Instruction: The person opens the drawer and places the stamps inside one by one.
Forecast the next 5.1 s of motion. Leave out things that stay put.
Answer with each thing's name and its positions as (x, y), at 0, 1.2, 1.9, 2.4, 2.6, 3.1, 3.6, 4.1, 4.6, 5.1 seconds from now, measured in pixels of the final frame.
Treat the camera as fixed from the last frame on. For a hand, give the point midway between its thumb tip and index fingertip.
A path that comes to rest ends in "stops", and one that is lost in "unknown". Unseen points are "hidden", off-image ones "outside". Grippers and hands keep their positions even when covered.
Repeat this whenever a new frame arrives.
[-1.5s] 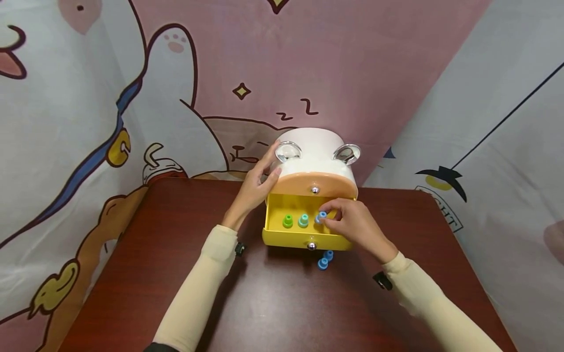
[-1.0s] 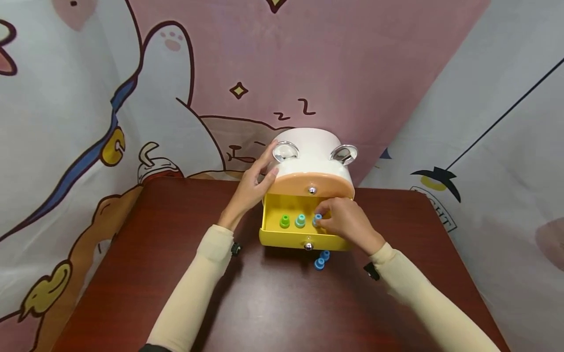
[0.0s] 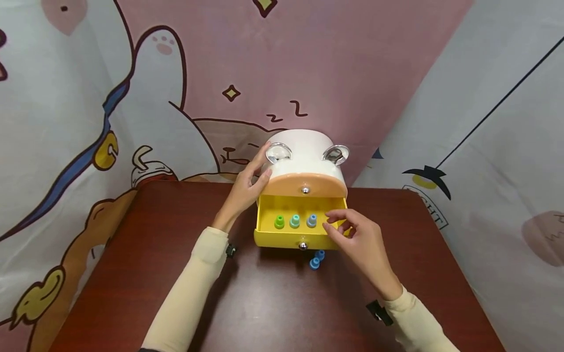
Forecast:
yellow drawer: (301, 227) (304, 225) (302, 214) (302, 208) stops
periwinkle blue stamp: (312, 221) (312, 221) (310, 206) hidden hidden hidden hidden hidden hidden hidden
right hand: (332, 223) (310, 249) (307, 229) (307, 218) (306, 216) (307, 211) (309, 217) (307, 223) (303, 223) (302, 222)

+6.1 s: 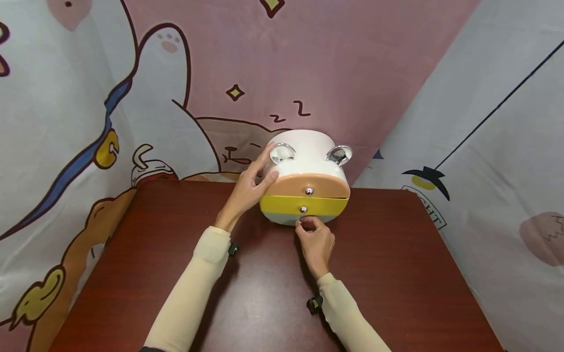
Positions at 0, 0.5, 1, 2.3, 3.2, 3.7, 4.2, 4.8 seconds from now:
pale green drawer: (299, 220) (300, 220) (301, 223) (303, 235) stops
right hand: (304, 223) (304, 223) (305, 228) (306, 254) (328, 259) (335, 261) (334, 261) (346, 258)

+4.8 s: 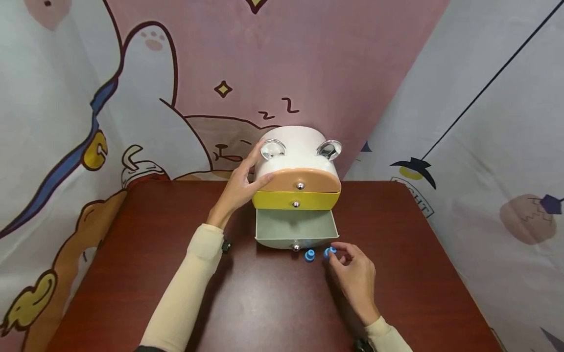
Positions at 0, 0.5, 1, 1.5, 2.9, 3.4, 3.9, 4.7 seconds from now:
bright blue stamp: (330, 252) (320, 233) (293, 223) (285, 229) (288, 233) stops
right hand: (338, 250) (327, 231) (298, 221) (291, 226) (316, 230) (322, 247) (320, 253) (317, 256)

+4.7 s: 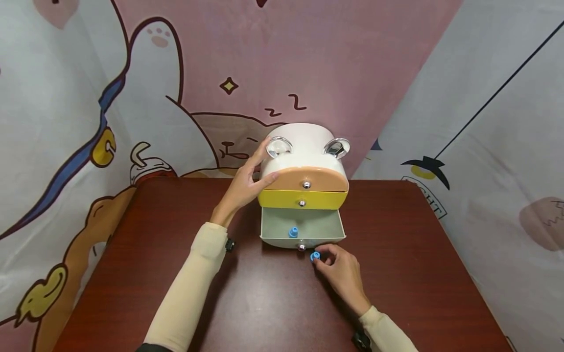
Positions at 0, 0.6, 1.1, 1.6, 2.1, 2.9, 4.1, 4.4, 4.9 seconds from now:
bright blue stamp: (293, 232) (293, 232) (293, 232) (293, 232) (293, 232) (293, 232) (295, 227) (293, 216) hidden
bright blue stamp: (315, 257) (316, 252) (317, 232) (311, 226) (308, 226) (309, 227) (309, 222) (307, 214) hidden
right hand: (322, 257) (323, 251) (323, 231) (317, 224) (315, 225) (321, 228) (310, 243) (308, 232) (307, 225)

